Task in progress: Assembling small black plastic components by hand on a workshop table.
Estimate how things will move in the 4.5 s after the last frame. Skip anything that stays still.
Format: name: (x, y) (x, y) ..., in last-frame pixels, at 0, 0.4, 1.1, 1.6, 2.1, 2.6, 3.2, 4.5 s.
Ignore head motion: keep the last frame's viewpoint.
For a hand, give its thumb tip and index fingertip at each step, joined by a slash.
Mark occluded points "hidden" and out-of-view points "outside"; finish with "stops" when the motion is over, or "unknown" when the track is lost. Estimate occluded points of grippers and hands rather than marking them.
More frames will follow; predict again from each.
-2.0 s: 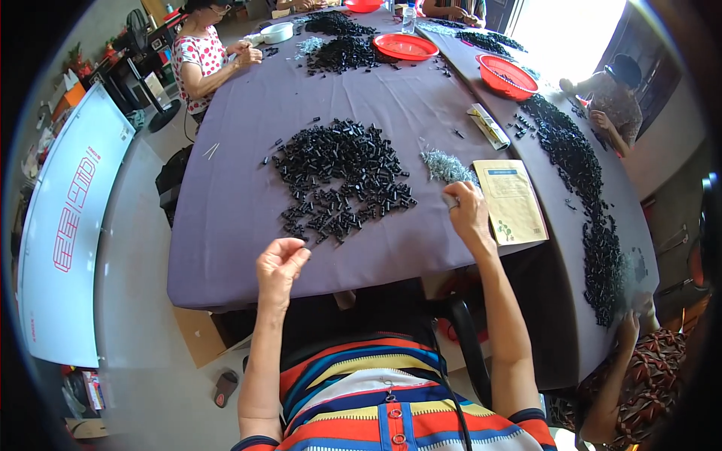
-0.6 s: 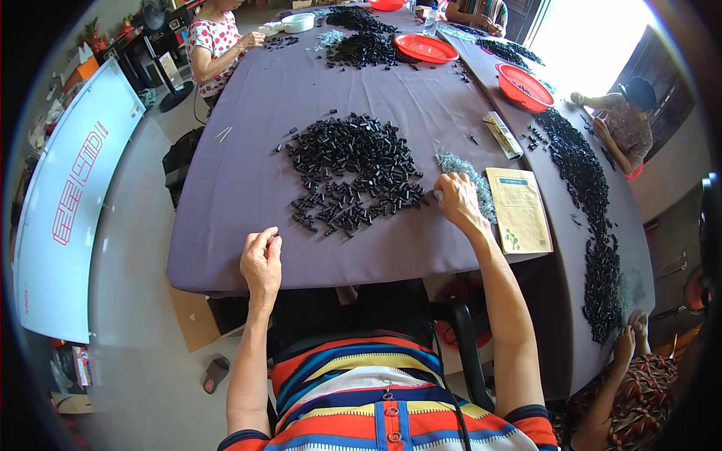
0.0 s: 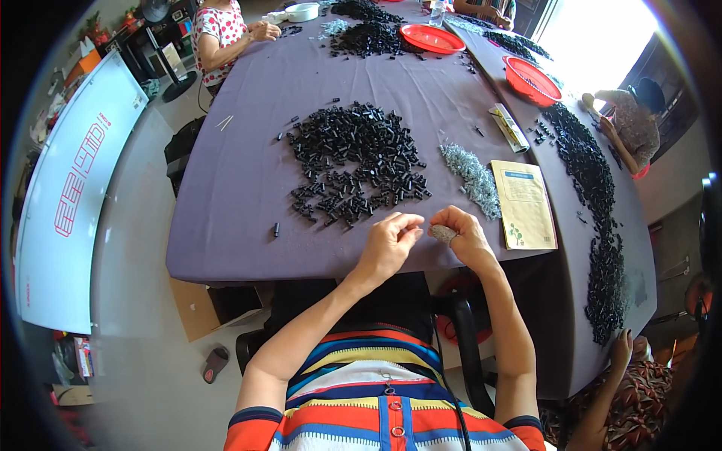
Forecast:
black plastic socket: hidden hidden hidden hidden hidden (392, 220) (389, 234) (358, 237)
left hand: (416, 230)/(418, 222) (428, 224)/(426, 224) (422, 212)/(422, 227) (414, 212)/(418, 225) (400, 204)/(391, 199) (394, 222)/(391, 219) (387, 237)/(391, 227) (359, 243)/(362, 235)
right hand: (437, 230)/(434, 224) (437, 231)/(437, 222) (460, 202)/(459, 192) (423, 222)/(417, 216) (429, 219)/(422, 206) (407, 224)/(405, 217) (401, 236)/(402, 222) (399, 217)/(388, 207)

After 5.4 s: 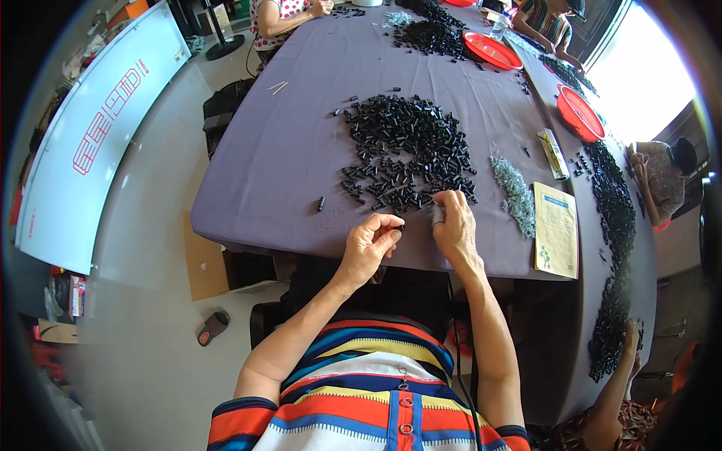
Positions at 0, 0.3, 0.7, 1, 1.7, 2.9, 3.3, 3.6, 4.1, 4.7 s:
black plastic socket: (399, 228) (400, 228) (402, 227) (400, 228) (399, 230) (397, 234) (404, 244) (406, 246) (402, 246) (327, 214)
small black plastic plug: hidden hidden hidden (419, 226) (404, 235) (400, 240) hidden hidden hidden hidden
left hand: (399, 232)/(402, 226) (399, 232)/(402, 226) (399, 230)/(403, 225) (398, 231)/(403, 225) (397, 230)/(399, 225) (393, 231)/(394, 212) (401, 239)/(399, 216) (400, 243)/(402, 222) (397, 238)/(398, 221) (329, 217)/(327, 212)
right hand: (440, 210)/(439, 199) (439, 206)/(441, 195) (443, 220)/(438, 209) (422, 235)/(423, 226) (415, 248)/(411, 236) (401, 253)/(406, 239) (395, 259)/(402, 234) (392, 260)/(405, 242) (393, 256)/(402, 236) (504, 214)/(502, 205)

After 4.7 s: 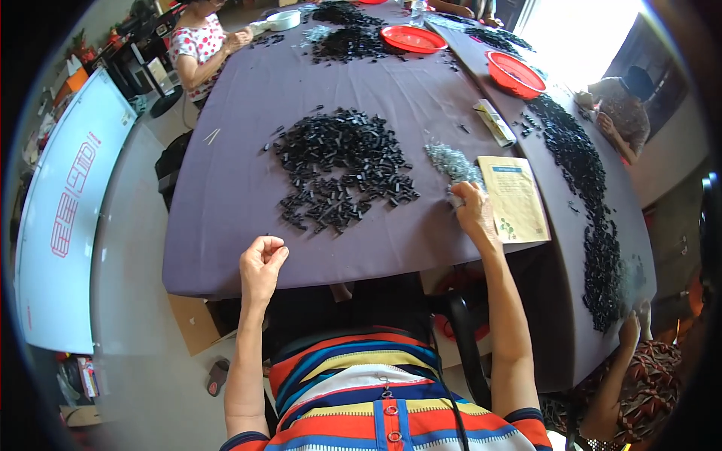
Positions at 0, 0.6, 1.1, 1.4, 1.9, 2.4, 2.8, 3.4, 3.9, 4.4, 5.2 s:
black plastic socket: (282, 246) (273, 238) (265, 232) stops
black plastic socket: hidden hidden hidden hidden hidden (399, 204) (383, 219) (372, 248) (351, 244) stops
left hand: (285, 247)/(283, 243) (276, 236)/(268, 236) (270, 232)/(264, 230) (329, 224)/(329, 220) (396, 206)/(396, 201) (396, 210)/(400, 197) (381, 223)/(383, 214) (370, 253)/(374, 243) (350, 249)/(351, 242) (346, 245)/(347, 239) (346, 242)/(348, 238)
right hand: (460, 199)/(456, 190) (461, 197)/(460, 194) (457, 205)/(457, 198) (445, 207)/(445, 200) (436, 213)/(436, 202) (432, 215)/(428, 203) (404, 228)/(401, 213) (394, 248)/(383, 238) (378, 240)/(378, 229) (378, 221)/(375, 215) (385, 235)/(376, 227)

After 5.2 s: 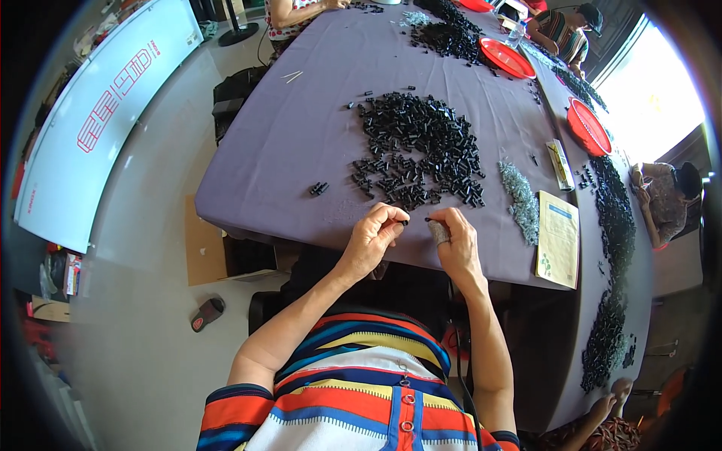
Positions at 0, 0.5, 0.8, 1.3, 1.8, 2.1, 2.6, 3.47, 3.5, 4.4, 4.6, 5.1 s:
black plastic socket: (404, 222) (410, 231) (408, 229) (408, 229) (407, 228) (409, 227) (406, 225) (414, 240) (414, 241) (379, 224) hidden hidden
small black plastic plug: (428, 220) (414, 232) (413, 233) (410, 233) (410, 232) (410, 231) hidden hidden hidden hidden hidden hidden
left hand: (402, 224)/(406, 220) (407, 232)/(414, 225) (409, 233)/(410, 222) (403, 229)/(406, 219) (402, 228)/(406, 214) (402, 227)/(405, 217) (399, 224)/(402, 214) (407, 237)/(408, 220) (407, 237)/(408, 219) (377, 217)/(377, 212) (333, 200)/(333, 193) (317, 188)/(317, 183)
right hand: (439, 229)/(435, 218) (426, 248)/(421, 231) (422, 245)/(421, 235) (418, 249)/(416, 236) (416, 239)/(413, 234) (415, 238)/(414, 234) (410, 237)/(411, 233) (400, 254)/(410, 235) (400, 254)/(410, 235) (504, 222)/(504, 216) (514, 218)/(512, 209) (509, 226)/(507, 216)

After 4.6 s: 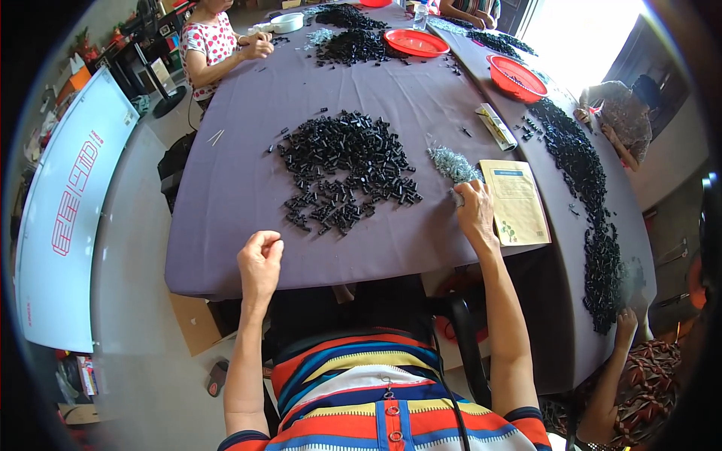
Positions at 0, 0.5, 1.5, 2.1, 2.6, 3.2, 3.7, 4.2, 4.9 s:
black plastic socket: hidden hidden hidden hidden hidden (381, 217) (368, 236) (353, 263) (339, 255)
left hand: (278, 243)/(276, 237) (262, 237)/(261, 232) (277, 232)/(273, 229) (400, 205)/(398, 196) (406, 205)/(403, 197) (382, 221)/(384, 212) (366, 238)/(370, 230) (350, 266)/(352, 260) (340, 261)/(335, 248)
right hand: (462, 197)/(456, 189) (458, 207)/(452, 199) (442, 204)/(444, 200) (432, 209)/(431, 199) (430, 211)/(429, 201) (415, 221)/(409, 204) (385, 239)/(379, 228) (367, 264)/(362, 255) (362, 265)/(343, 252)

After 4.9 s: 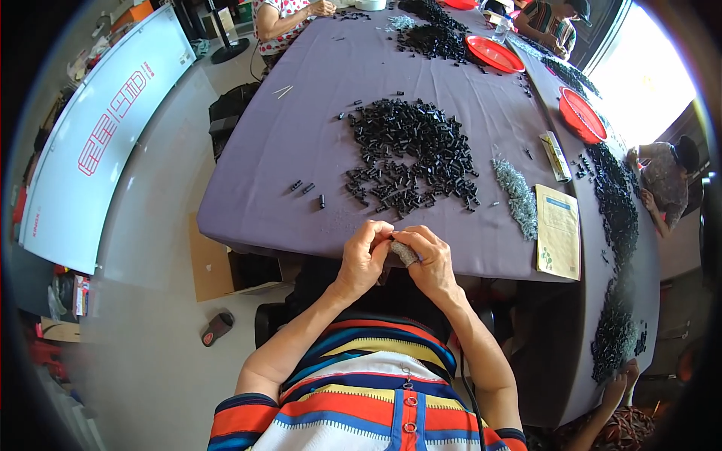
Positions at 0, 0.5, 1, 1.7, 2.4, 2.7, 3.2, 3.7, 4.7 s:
black plastic socket: (389, 237) (377, 224) (380, 227) (395, 234) (398, 234) (395, 229) (398, 231) (398, 232) (404, 244)
left hand: (388, 243)/(388, 229) (380, 228)/(373, 217) (379, 231)/(378, 223) (393, 236)/(395, 230) (395, 234)/(403, 230) (395, 230)/(397, 226) (393, 228)/(394, 221) (396, 229)/(397, 219) (399, 236)/(400, 222)
right hand: (410, 253)/(397, 235) (408, 225)/(405, 211) (413, 234)/(410, 222) (418, 241)/(418, 228) (420, 247)/(412, 232) (412, 252)/(407, 234) (411, 250)/(407, 234) (410, 252)/(405, 233) (393, 257)/(401, 235)

